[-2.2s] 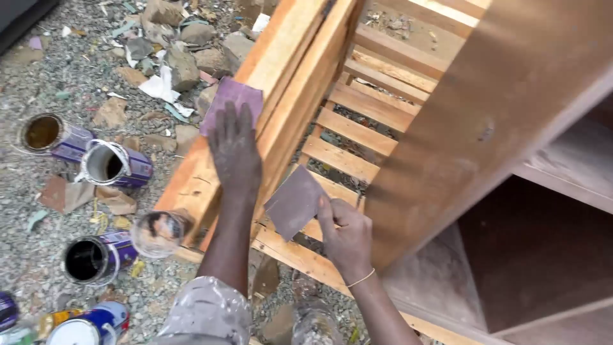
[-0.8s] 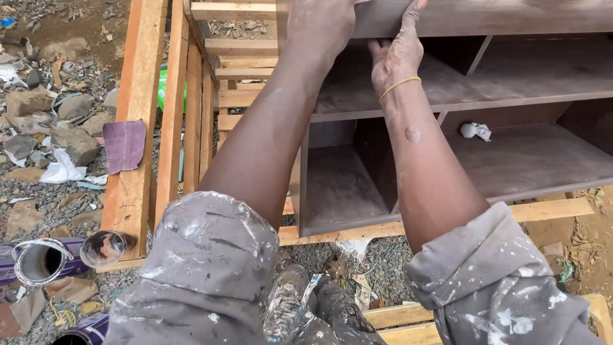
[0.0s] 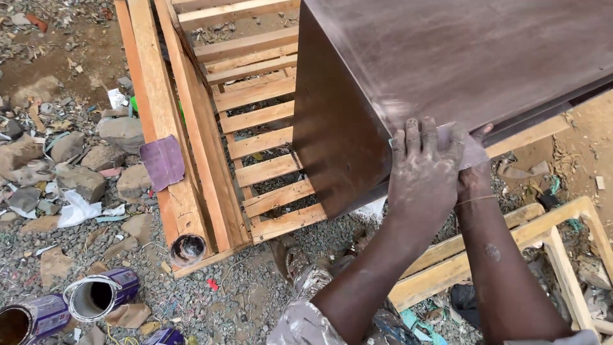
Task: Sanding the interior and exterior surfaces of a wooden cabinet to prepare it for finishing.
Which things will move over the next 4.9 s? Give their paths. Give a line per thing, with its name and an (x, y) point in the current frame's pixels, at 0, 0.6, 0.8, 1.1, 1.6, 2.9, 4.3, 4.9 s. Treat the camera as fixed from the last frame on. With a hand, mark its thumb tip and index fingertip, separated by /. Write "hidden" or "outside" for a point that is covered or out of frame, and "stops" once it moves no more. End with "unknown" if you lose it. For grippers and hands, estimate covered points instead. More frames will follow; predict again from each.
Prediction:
folded grey-brown sandpaper: (455, 149) (348, 177) (344, 135) (346, 93) (323, 38) (339, 81) (396, 177) (359, 128)
left hand: (447, 170)/(459, 131) (344, 160)/(326, 151) (334, 122)/(318, 115) (339, 72)/(321, 72) (316, 16)/(311, 19) (342, 65)/(321, 58) (391, 149)/(370, 148) (367, 111)/(345, 112)
right hand: (494, 114)/(456, 113) (348, 82)/(335, 41) (327, 52)/(322, 4) (330, 14)/outside outside (346, 38)/(339, 20) (386, 101)/(371, 78) (386, 101)/(371, 77)

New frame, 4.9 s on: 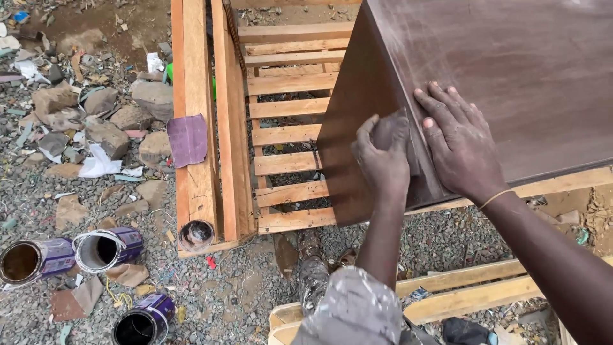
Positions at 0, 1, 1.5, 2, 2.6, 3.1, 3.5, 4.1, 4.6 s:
folded grey-brown sandpaper: (395, 139) (421, 199) (410, 170) (402, 145) (413, 181) (384, 171) (414, 180) (410, 175) (413, 174)
left hand: (408, 123)/(383, 119) (428, 162)/(401, 155) (422, 155)/(395, 143) (413, 126)/(387, 121) (423, 158)/(397, 150) (380, 151)/(366, 138) (420, 160)/(394, 146) (424, 159)/(399, 143) (422, 151)/(404, 134)
right hand: (431, 117)/(420, 87) (428, 112)/(413, 84) (430, 115)/(418, 86) (427, 114)/(419, 84) (426, 109)/(417, 83) (418, 177)/(410, 108) (429, 140)/(411, 107) (429, 138)/(410, 107) (433, 137)/(416, 103)

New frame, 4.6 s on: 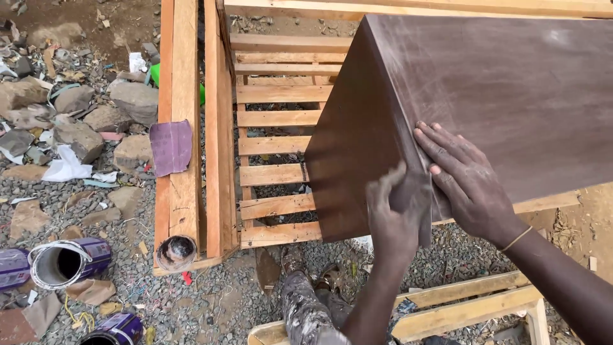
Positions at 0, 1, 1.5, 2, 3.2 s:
folded grey-brown sandpaper: (412, 201) (443, 271) (404, 197) (406, 186) (360, 42)
left hand: (424, 180)/(402, 160) (449, 253)/(412, 219) (425, 188)/(387, 168) (422, 175)/(393, 155) (364, 16)/(349, 33)
right hand: (434, 166)/(418, 130) (432, 164)/(413, 131) (434, 163)/(416, 130) (433, 163)/(415, 130) (398, 130)/(413, 78)

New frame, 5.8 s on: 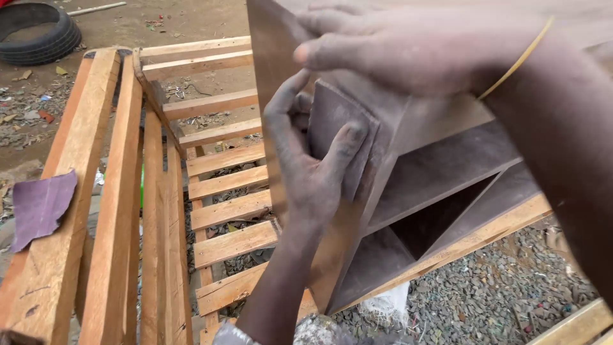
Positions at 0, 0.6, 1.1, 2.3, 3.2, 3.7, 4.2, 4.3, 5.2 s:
folded grey-brown sandpaper: (341, 136) (325, 160) (314, 165) hidden (321, 172) (320, 130) (318, 177) (324, 138) (324, 175)
left hand: (356, 125)/(301, 76) (333, 141)/(312, 108) (334, 160)/(324, 142) unknown
right hand: (300, 51)/(280, 16) (388, 71)/(408, 116) (400, 149)/(440, 116) (384, 133)/(377, 112) (386, 133)/(376, 103) (391, 134)/(388, 101) (403, 133)/(393, 112) (398, 132)/(384, 106) (383, 145)/(371, 117)

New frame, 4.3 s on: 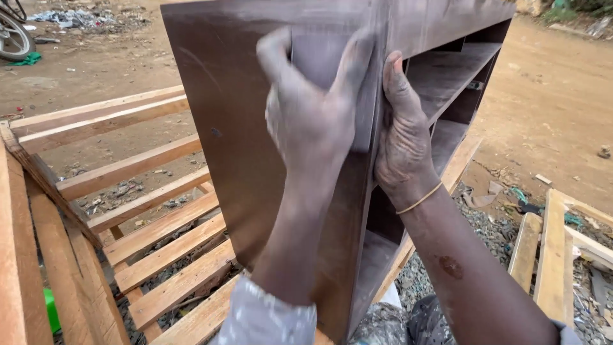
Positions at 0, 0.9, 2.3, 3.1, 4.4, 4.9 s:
folded grey-brown sandpaper: (330, 81) (340, 124) (331, 89) (331, 57) (323, 87) (322, 66)
left hand: (362, 49)/(294, 46) (369, 77)/(314, 86) (368, 52)/(311, 60) (369, 18)/(310, 24) (360, 53)/(303, 54) (359, 35)/(299, 22)
right hand: (396, 59)/(369, 46) (396, 63)/(364, 56) (387, 62)/(381, 75) (384, 59)/(373, 66) (385, 65)/(372, 62) (387, 61)/(368, 47)

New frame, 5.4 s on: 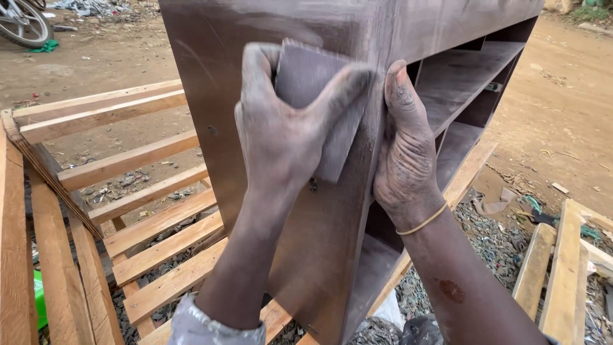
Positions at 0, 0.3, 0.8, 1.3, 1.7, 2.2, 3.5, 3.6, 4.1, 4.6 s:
folded grey-brown sandpaper: (321, 103) (328, 113) (318, 58) (269, 259) (274, 259) (284, 160) (283, 205) (262, 213) (298, 223) (290, 196)
left hand: (363, 70)/(298, 75) (364, 69)/(305, 79) (348, 37)/(295, 53) (275, 244)/(251, 242) (263, 237)/(254, 227) (265, 142)/(258, 144) (247, 183)/(247, 185) (226, 191)/(222, 188) (308, 204)/(268, 181) (297, 188)/(253, 175)
right hand: (400, 70)/(375, 56) (393, 78)/(388, 85) (400, 77)/(364, 57) (369, 177)/(398, 133) (329, 214)/(374, 178) (338, 184)/(363, 209) (349, 186)/(361, 200) (348, 187)/(363, 201) (323, 199)/(371, 167) (308, 203)/(374, 167)

